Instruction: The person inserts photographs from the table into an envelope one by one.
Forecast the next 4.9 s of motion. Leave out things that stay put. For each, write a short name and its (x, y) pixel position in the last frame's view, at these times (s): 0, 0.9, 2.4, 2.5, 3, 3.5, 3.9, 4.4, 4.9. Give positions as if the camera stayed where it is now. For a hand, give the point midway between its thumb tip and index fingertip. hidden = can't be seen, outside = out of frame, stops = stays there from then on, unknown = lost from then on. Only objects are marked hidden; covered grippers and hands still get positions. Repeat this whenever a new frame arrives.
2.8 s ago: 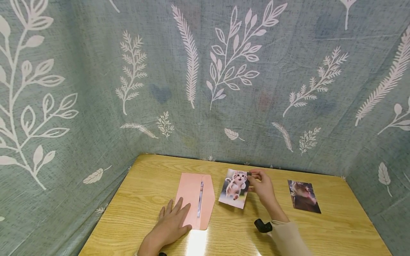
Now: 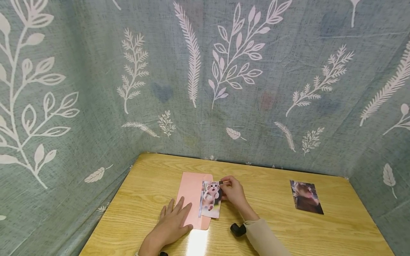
right hand: (216, 184) (211, 184) (211, 192) (211, 192) (209, 192) (210, 191) (210, 192) (208, 193) (205, 193)

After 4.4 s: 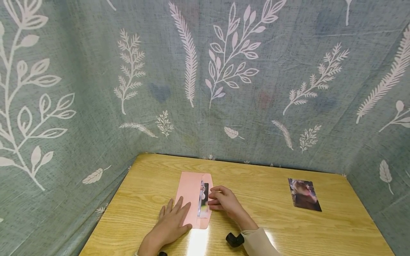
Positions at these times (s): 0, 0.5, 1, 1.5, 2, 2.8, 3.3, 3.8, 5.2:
right hand: (206, 192) (204, 192) (201, 193) (201, 193) (212, 190) (245, 182) (270, 177) (287, 173) (304, 184)

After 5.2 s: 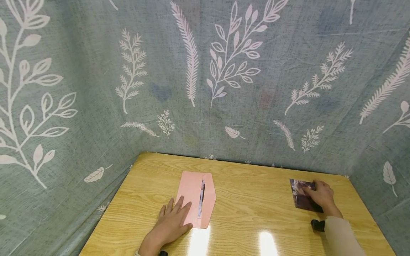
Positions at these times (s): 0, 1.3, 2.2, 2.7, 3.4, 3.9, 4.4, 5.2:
dark purple photograph: (306, 196) (301, 197) (288, 196) (277, 195) (259, 192) (249, 190) (237, 188) (221, 187)
right hand: (306, 185) (309, 185) (296, 183) (286, 181) (267, 178) (257, 176) (245, 174) (230, 174)

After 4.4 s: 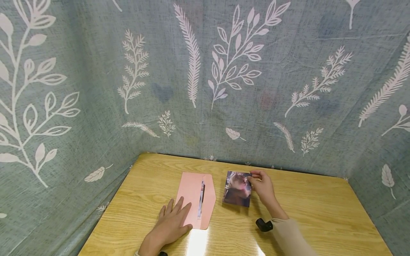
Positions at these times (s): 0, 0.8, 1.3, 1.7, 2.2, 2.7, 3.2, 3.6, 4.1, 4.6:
dark purple photograph: (238, 188) (223, 188) (217, 192) (214, 195) (210, 197) (209, 198) stops
right hand: (245, 175) (231, 175) (224, 179) (220, 181) (212, 184) (210, 184) (215, 189) (216, 190) (213, 189) (210, 191)

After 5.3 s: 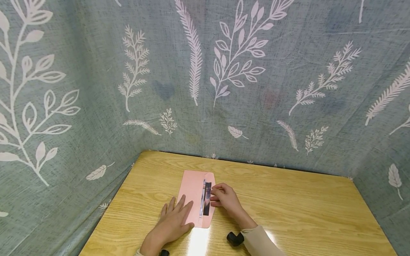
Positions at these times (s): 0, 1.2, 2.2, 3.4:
right hand: (208, 190) (200, 190) (202, 190) (197, 191)

